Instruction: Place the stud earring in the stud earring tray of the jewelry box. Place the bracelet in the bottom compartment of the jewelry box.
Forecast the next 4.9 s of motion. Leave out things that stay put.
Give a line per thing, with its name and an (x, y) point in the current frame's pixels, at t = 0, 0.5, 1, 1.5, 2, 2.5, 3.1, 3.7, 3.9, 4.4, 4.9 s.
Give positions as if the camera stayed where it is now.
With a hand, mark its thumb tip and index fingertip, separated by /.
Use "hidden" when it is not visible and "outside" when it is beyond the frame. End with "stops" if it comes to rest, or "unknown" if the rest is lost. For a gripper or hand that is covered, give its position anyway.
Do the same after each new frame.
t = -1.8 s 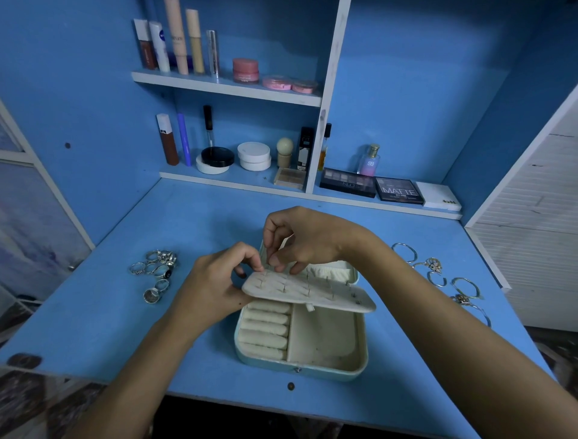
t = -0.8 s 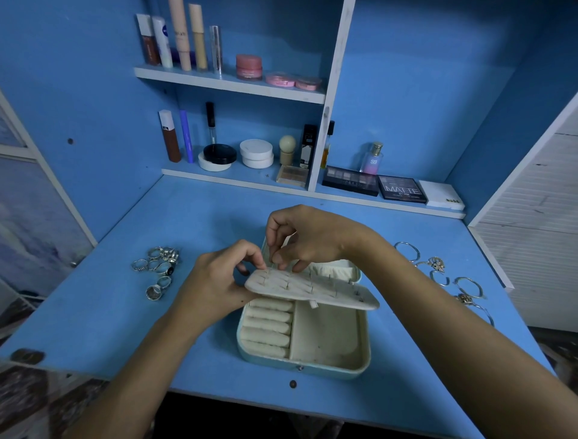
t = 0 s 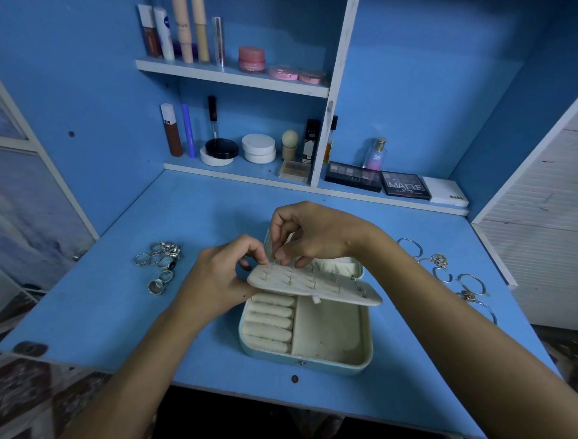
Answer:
cream stud earring tray: (314, 283) (315, 282) (315, 283) (313, 283) (319, 273) (329, 247) (328, 244) (326, 251) (330, 252) (347, 255) (347, 255)
small stud earring: (277, 261) (277, 260) (275, 261) (276, 263) (284, 261) (292, 259) (292, 259) (292, 259) (292, 259) hidden hidden
left hand: (276, 282)/(262, 260) (277, 280)/(262, 261) (277, 282)/(261, 260) (276, 281)/(261, 262) (266, 270)/(260, 261) (272, 259)/(261, 244) (268, 234)/(272, 229) (268, 234)/(269, 236) (275, 228)/(276, 230) (381, 229)/(378, 231) (414, 252)/(408, 227)
right hand: (277, 257)/(276, 243) (276, 260)/(276, 247) (280, 259)/(269, 243) (275, 261)/(270, 246) (314, 222)/(313, 219) (381, 226)/(366, 238) (368, 240)/(361, 240) (361, 245)/(356, 254) (368, 245)/(364, 246) (453, 257)/(446, 252) (488, 309)/(488, 292)

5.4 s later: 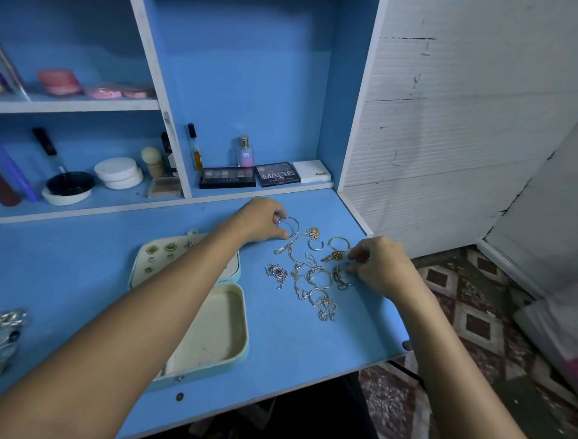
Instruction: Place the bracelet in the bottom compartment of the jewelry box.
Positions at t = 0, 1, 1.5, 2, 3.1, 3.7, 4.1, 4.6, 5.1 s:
large silver hoop bracelet: (288, 227) (293, 223) (267, 231) (225, 266) (197, 317) stops
large silver hoop bracelet: (345, 260) (332, 244) (273, 234) (233, 268) (201, 317) stops
left hand: (289, 235)/(284, 217) (290, 214)/(289, 214) (267, 217)/(268, 217) (229, 249)/(234, 248) (199, 288)/(203, 285) (210, 285)/(216, 284) (278, 261)/(279, 260) (318, 261)/(316, 260) (326, 269)/(330, 264)
right hand: (351, 265)/(350, 256) (345, 236)/(338, 236) (286, 229)/(285, 227) (246, 264)/(242, 253) (211, 304)/(197, 303) (232, 279)/(228, 276) (323, 236)/(320, 238) (343, 235)/(346, 231) (350, 235)/(351, 236)

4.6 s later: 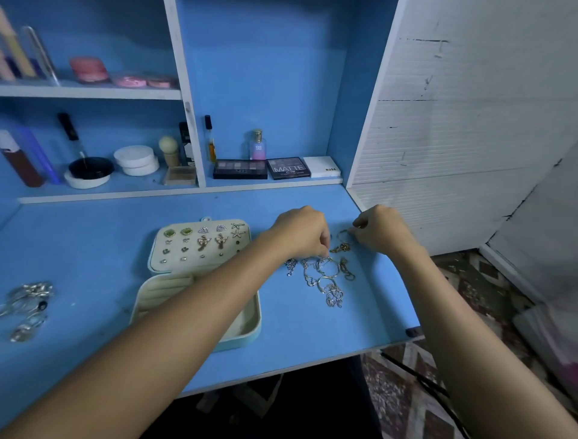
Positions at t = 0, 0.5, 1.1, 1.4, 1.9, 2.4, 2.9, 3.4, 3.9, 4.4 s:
gold hoop bracelet: (346, 236) (349, 236) (347, 233) (332, 234) (307, 230) (278, 241) (232, 281) (234, 284) (235, 286) (237, 288)
gold hoop bracelet: (328, 268) (328, 268) (327, 265) (326, 233) (302, 231) (274, 242) (234, 282) (235, 284) stops
left hand: (327, 251)/(325, 250) (334, 259)/(339, 255) (332, 251)/(332, 254) (328, 222)/(327, 226) (305, 219)/(304, 219) (276, 227)/(275, 230) (233, 259)/(238, 266) (237, 266)/(242, 268) (237, 269)/(235, 266) (237, 271)/(231, 269)
right hand: (351, 229)/(354, 226) (358, 230)/(359, 231) (363, 233)/(357, 235) (344, 225)/(341, 229) (318, 223)/(315, 224) (290, 234)/(287, 234) (239, 282)/(239, 278) (241, 290)/(231, 289) (243, 283)/(241, 283) (241, 288)/(236, 289)

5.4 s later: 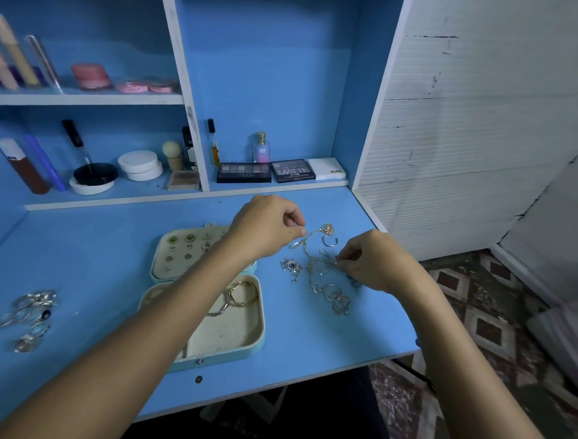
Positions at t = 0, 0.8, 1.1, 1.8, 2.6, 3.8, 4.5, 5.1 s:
small silver hoop bracelet: (330, 240) (330, 240) (331, 242) (331, 237) (288, 246) (229, 320) (232, 314) (226, 318)
small silver hoop bracelet: (332, 292) (333, 290) (333, 289) (325, 265) (294, 247) (231, 321) (234, 316) (229, 319)
left hand: (305, 230)/(301, 228) (331, 237)/(319, 231) (325, 237)/(317, 235) (324, 222)/(328, 229) (291, 238)/(293, 238) (225, 300)/(230, 299) (231, 298)/(232, 301) (178, 241)/(181, 245)
right hand: (341, 261)/(339, 265) (334, 286)/(336, 287) (338, 284)/(347, 291) (334, 265)/(327, 269) (304, 246)/(302, 249) (238, 329)/(230, 323) (241, 310)/(235, 309) (251, 241)/(243, 244)

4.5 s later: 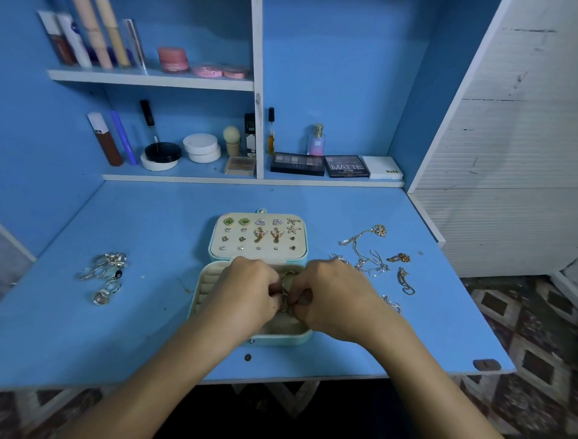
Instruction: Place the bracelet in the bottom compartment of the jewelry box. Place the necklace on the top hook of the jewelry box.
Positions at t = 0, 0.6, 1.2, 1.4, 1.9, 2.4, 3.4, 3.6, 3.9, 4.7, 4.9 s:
cream stud earring tray: (259, 236) (259, 236) (259, 236) (259, 237) (259, 225) (256, 255) (257, 282) stops
left hand: (281, 286)/(281, 289) (236, 224)/(238, 228) (219, 211)/(225, 214) (218, 211)/(224, 215) (207, 195)/(219, 193) (187, 254)/(205, 249) (239, 245)/(240, 254) (282, 231)/(283, 238) (327, 234)/(328, 238) (333, 253)/(334, 253) (332, 253)/(336, 254)
right hand: (291, 299)/(284, 297) (305, 232)/(297, 235) (306, 213)/(313, 233) (306, 211)/(312, 232) (315, 202)/(301, 202) (317, 251)/(307, 253) (338, 261)/(328, 264) (352, 246)/(342, 246) (355, 245)/(350, 248) (348, 262)/(347, 263) (349, 263)/(347, 266)

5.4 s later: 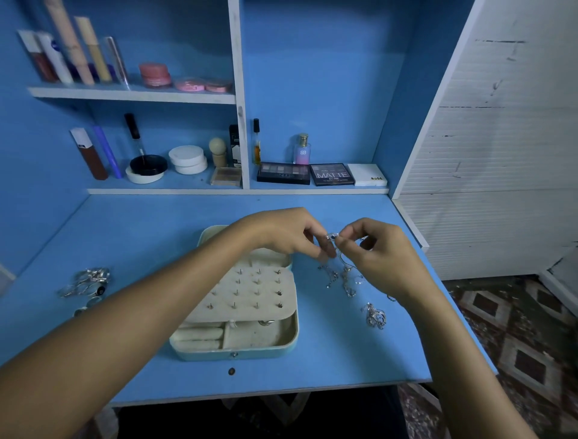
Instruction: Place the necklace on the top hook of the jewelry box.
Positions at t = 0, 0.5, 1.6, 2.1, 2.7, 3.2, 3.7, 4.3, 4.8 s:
silver pendant necklace: (331, 252) (319, 226) (279, 197) (255, 233) (259, 237) (244, 250) (248, 255) (239, 257) (233, 258)
left hand: (331, 260)/(340, 259) (313, 228)/(320, 227) (253, 159)/(259, 172) (254, 181)/(255, 198) (222, 190)/(222, 197) (228, 188)/(231, 197) (205, 224)/(209, 226) (200, 224)/(211, 232) (197, 232)/(202, 238)
right hand: (338, 236)/(342, 243) (344, 207)/(345, 214) (299, 200)/(304, 199) (246, 203)/(249, 184) (269, 217)/(262, 208) (235, 200)/(233, 206) (235, 212)/(238, 221) (230, 220)/(239, 221) (231, 226)/(237, 224)

